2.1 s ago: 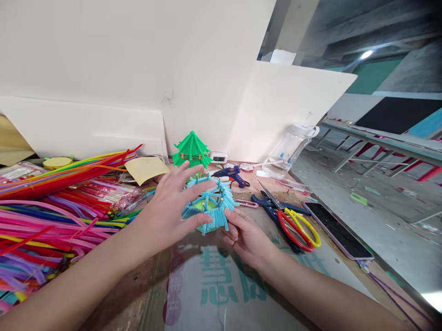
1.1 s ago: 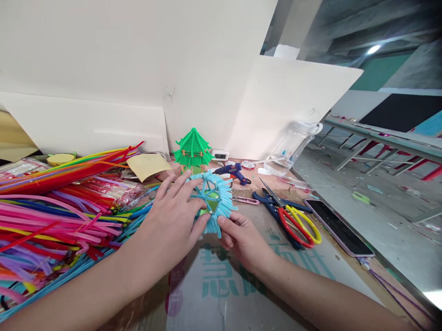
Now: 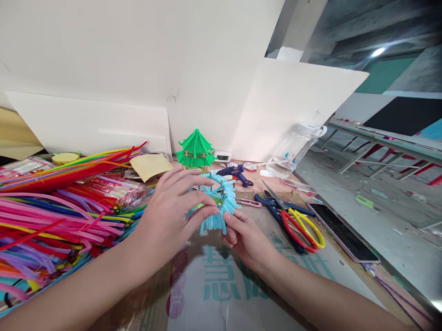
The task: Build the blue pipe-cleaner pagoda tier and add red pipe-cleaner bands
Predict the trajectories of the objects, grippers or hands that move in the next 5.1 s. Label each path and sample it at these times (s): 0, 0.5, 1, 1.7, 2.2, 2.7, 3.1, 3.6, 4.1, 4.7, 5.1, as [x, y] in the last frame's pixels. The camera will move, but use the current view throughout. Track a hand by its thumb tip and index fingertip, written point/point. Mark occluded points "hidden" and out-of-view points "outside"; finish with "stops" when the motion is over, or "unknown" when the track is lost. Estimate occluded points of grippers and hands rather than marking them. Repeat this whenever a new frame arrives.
blue pipe-cleaner pagoda tier: [215, 202] [211, 208] [213, 208] [208, 207] [211, 207] [212, 209] [210, 210] [212, 212] [221, 216] [225, 220] [226, 220]
left hand: [214, 204]/[212, 208] [211, 206]/[210, 203] [215, 214]/[208, 213] [201, 191]/[200, 193] [208, 206]/[206, 188] [209, 202]/[209, 204] [207, 203]/[210, 193] [202, 220]/[203, 186] [217, 232]/[211, 219] [221, 234]/[214, 228] [223, 235]/[214, 230]
right hand: [223, 212]/[227, 224] [215, 224]/[218, 236] [212, 228]/[216, 241] [222, 216]/[225, 229] [227, 208]/[231, 222] [225, 209]/[228, 225] [224, 209]/[226, 224] [236, 211]/[239, 212] [239, 219]/[230, 213] [237, 219]/[235, 224] [240, 223]/[236, 226]

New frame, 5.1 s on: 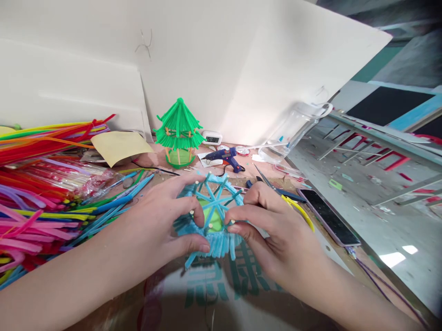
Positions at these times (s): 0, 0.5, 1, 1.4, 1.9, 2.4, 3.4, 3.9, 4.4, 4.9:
blue pipe-cleaner pagoda tier: [214, 217] [214, 217] [211, 214] [201, 206] [202, 205] [203, 205] [205, 204] [207, 203] [205, 200] [210, 211]
left hand: [210, 236]/[198, 228] [208, 236]/[197, 228] [205, 232]/[193, 221] [193, 215]/[189, 201] [196, 217]/[190, 204] [198, 213]/[200, 193] [204, 224]/[209, 219] [203, 223]/[201, 220] [202, 216]/[203, 189] [198, 241]/[199, 202]
right hand: [233, 222]/[228, 226] [232, 220]/[227, 224] [231, 214]/[223, 193] [234, 214]/[214, 197] [237, 212]/[210, 205] [221, 209]/[217, 194] [218, 208]/[212, 210] [225, 207]/[215, 192] [245, 190]/[236, 182] [248, 204]/[242, 191]

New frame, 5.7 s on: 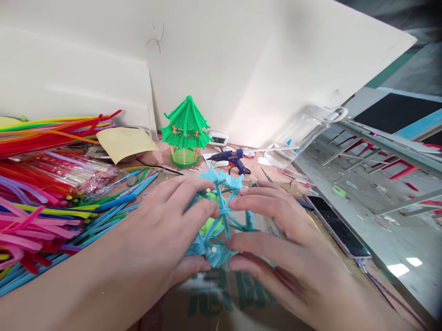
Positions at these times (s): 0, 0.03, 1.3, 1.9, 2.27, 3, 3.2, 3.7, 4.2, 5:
blue pipe-cleaner pagoda tier: [222, 219] [222, 219] [204, 193] [202, 193] [202, 194] [198, 195] stops
left hand: [205, 254]/[215, 217] [206, 254]/[216, 216] [187, 194]/[185, 150] [184, 190]/[184, 159] [200, 188]/[191, 150] [121, 205]/[127, 207] [116, 225]/[120, 222] [123, 198]/[126, 204] [122, 197]/[136, 196] [74, 228]/[94, 209]
right hand: [235, 262]/[231, 251] [235, 253]/[231, 247] [244, 194]/[246, 191] [240, 198]/[240, 196] [239, 199]/[238, 197] [271, 195]/[261, 192] [259, 200]/[250, 196] [262, 199]/[247, 196] [258, 192]/[242, 194] [268, 198]/[292, 234]

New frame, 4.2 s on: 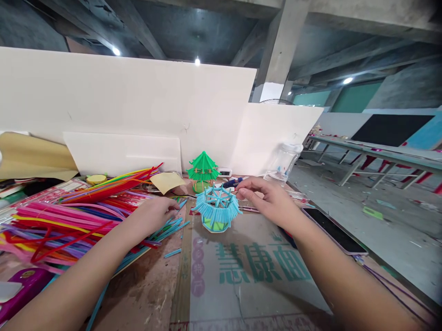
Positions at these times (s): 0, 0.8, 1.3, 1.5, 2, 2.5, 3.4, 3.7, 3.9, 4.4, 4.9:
bundle of pink and multicolored pipe cleaners: [68, 228] [68, 228] [68, 228] [72, 226] [57, 225] [74, 226] [82, 228] [80, 227] [80, 227] stops
left hand: [174, 211]/[179, 212] [149, 231]/[156, 221] unknown
right hand: [239, 190]/[236, 194] [245, 193]/[262, 211] [201, 234]/[218, 245] [177, 250]/[190, 258] [160, 242]/[162, 245] [153, 225]/[151, 220] [155, 232]/[152, 216] [159, 238]/[154, 224] [163, 246]/[162, 246] [164, 227]/[161, 222] [156, 217]/[154, 213]

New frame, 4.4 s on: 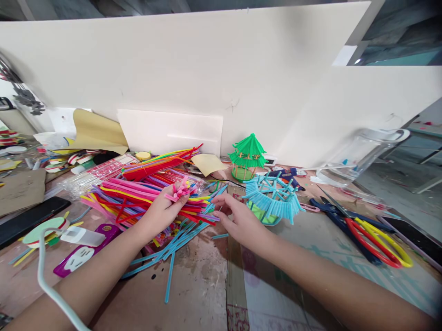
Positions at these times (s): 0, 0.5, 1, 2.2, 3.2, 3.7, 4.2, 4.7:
bundle of pink and multicolored pipe cleaners: [144, 200] [144, 198] [145, 198] [134, 198] [172, 203] [157, 202] [171, 197] [176, 204]
left hand: [190, 193]/[186, 199] [190, 195]/[182, 197] [187, 193]/[183, 195] [174, 203]/[180, 191] [194, 212]/[194, 191] [167, 226]/[176, 217] [192, 197]/[196, 193] [206, 208]/[201, 215]
right hand: [215, 211]/[211, 205] [207, 199]/[206, 195] [210, 201]/[208, 197] [231, 233]/[221, 229] [225, 200]/[217, 189] [222, 221]/[212, 212] [213, 217]/[208, 214] [216, 216]/[215, 212]

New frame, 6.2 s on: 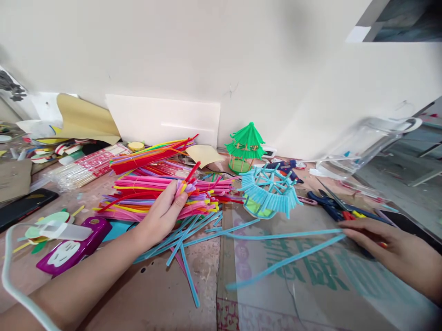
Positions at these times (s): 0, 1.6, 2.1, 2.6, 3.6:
pair of light blue pipe cleaners: [294, 246] [275, 253] stops
left hand: [187, 193]/[186, 196] [193, 199]/[191, 205] [192, 197]/[188, 204] [193, 197]/[187, 205] [201, 221]/[198, 199]
right hand: [347, 234]/[348, 225] [217, 210]/[211, 212] unknown

